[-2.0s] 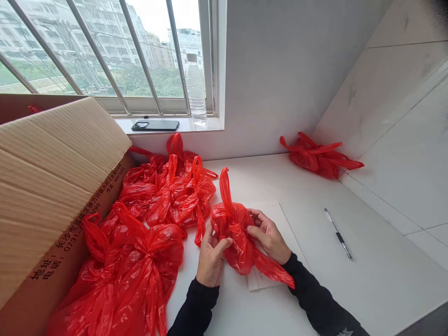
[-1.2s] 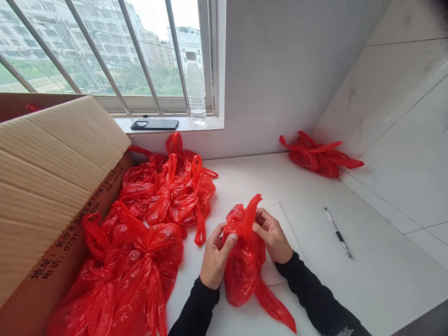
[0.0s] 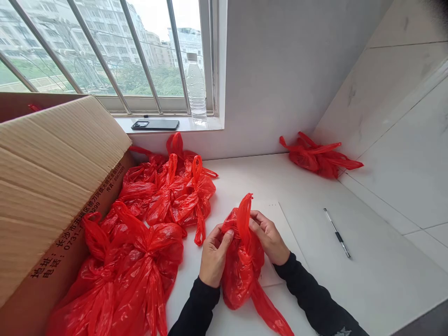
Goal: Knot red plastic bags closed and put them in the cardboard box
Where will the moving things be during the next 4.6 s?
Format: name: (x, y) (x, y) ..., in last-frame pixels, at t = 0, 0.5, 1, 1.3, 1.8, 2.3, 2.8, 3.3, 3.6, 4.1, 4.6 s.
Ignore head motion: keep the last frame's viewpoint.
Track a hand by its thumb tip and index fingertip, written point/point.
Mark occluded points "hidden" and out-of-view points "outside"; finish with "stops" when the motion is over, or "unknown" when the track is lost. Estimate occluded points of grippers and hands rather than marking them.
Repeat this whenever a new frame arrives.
knotted red plastic bag: (242, 256) (238, 250) (235, 245) (235, 239) (239, 233) (235, 232) (237, 230) (238, 227) (241, 226) (240, 229) (244, 244)
left hand: (234, 232)/(236, 223) (230, 231)/(225, 220) (231, 231)/(221, 216) (228, 230)/(222, 217) (238, 237)/(225, 215) (231, 232)/(225, 216) (231, 230)/(227, 218) (241, 243)/(226, 211) (243, 240)/(232, 211) (234, 232)/(228, 214) (234, 231)/(236, 220)
right hand: (250, 220)/(242, 215) (248, 222)/(241, 214) (245, 226)/(238, 221) (243, 229)/(240, 224) (253, 216)/(246, 210) (246, 226)/(243, 210) (250, 220)/(244, 212) (250, 219)/(245, 210) (254, 215)/(249, 209) (254, 217)/(248, 217) (252, 223)/(252, 224)

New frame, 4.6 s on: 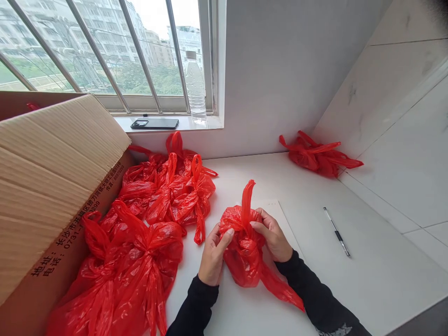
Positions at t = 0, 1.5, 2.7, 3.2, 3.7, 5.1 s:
knotted red plastic bag: (243, 243) (231, 244) (245, 243) (240, 243) (237, 241) (238, 228)
left hand: (233, 230)/(235, 219) (215, 226)/(212, 219) (243, 244)/(233, 215) (236, 232)/(238, 229) (232, 232)/(229, 225) (238, 234)/(240, 229)
right hand: (251, 222)/(252, 222) (244, 231)/(239, 223) (256, 217)/(252, 215) (253, 219)/(248, 217) (252, 219)/(248, 217) (255, 218)/(253, 205)

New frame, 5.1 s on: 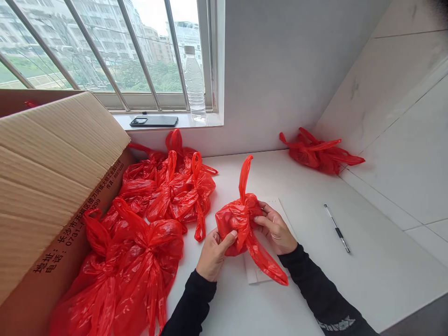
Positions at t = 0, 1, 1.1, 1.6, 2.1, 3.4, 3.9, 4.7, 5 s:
knotted red plastic bag: (238, 225) (240, 222) (240, 222) (240, 226) (233, 231) (190, 266) stops
knotted red plastic bag: (306, 151) (306, 151) (306, 151) (306, 151) (306, 151) (306, 151) (304, 147) (269, 181) (227, 227)
left hand: (238, 232)/(240, 227) (234, 228)/(235, 215) (235, 228)/(236, 217) (238, 233)/(234, 216) (226, 229)/(224, 218) unknown
right hand: (254, 216)/(253, 203) (251, 221)/(250, 203) (250, 221)/(250, 203) (254, 215)/(253, 210) (248, 225)/(243, 210) (275, 193)/(272, 188) (293, 156)/(297, 152) (279, 187)/(277, 185) (292, 205)/(282, 193)

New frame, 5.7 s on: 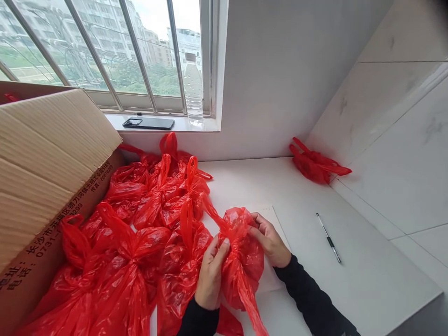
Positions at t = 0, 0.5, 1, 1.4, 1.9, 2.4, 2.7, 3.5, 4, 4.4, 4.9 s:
knotted red plastic bag: (240, 252) (244, 257) (244, 260) (245, 259) (243, 261) (242, 260) (242, 261) (245, 255) (239, 246) (245, 243) (235, 237)
left hand: (229, 243)/(231, 233) (235, 247)/(235, 234) (237, 248)/(236, 236) (239, 251)/(235, 233) (235, 249)/(235, 238) (227, 243)/(235, 239) (228, 245)/(235, 241) (232, 251)/(233, 237) (230, 245)/(224, 229) (236, 246)/(237, 233) (222, 242)/(220, 232)

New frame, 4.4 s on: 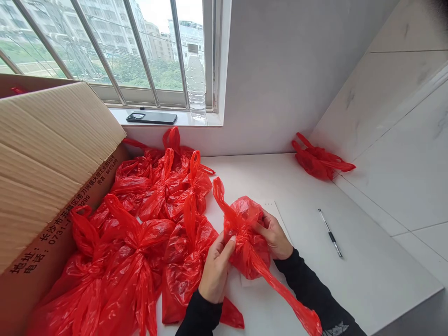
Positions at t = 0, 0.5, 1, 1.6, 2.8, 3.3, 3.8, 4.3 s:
knotted red plastic bag: (246, 234) (237, 228) (239, 228) (245, 222) (233, 223) stops
left hand: (238, 238)/(239, 225) (225, 233)/(222, 224) (234, 244)/(231, 231) (243, 244)/(236, 223) (228, 237)/(224, 221) (234, 239)/(225, 219) (238, 241)/(226, 218) (234, 239)/(222, 218)
right hand: (251, 222)/(248, 214) (254, 216)/(240, 213) (252, 217)/(249, 215) (258, 213)/(254, 209) (249, 224)/(241, 212) (250, 219)/(243, 212) (253, 217)/(247, 217) (247, 232)/(239, 210)

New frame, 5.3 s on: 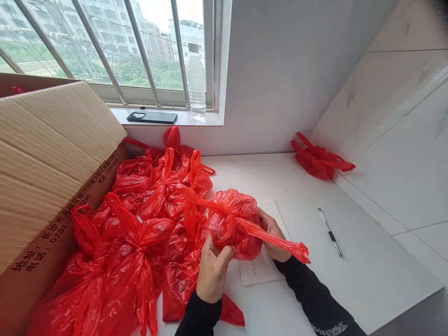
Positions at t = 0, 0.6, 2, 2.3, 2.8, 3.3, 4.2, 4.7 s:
knotted red plastic bag: (234, 222) (233, 224) (233, 222) (232, 226) (199, 212) (140, 158) (138, 156) (144, 156)
left hand: (236, 243)/(229, 229) (233, 237)/(223, 219) unknown
right hand: (250, 228)/(243, 210) (248, 222)/(240, 209) (247, 226)/(241, 206) (248, 244)/(239, 214) (258, 222)/(241, 216) (251, 215)/(239, 212) (243, 220)/(233, 220) (240, 222)/(231, 222)

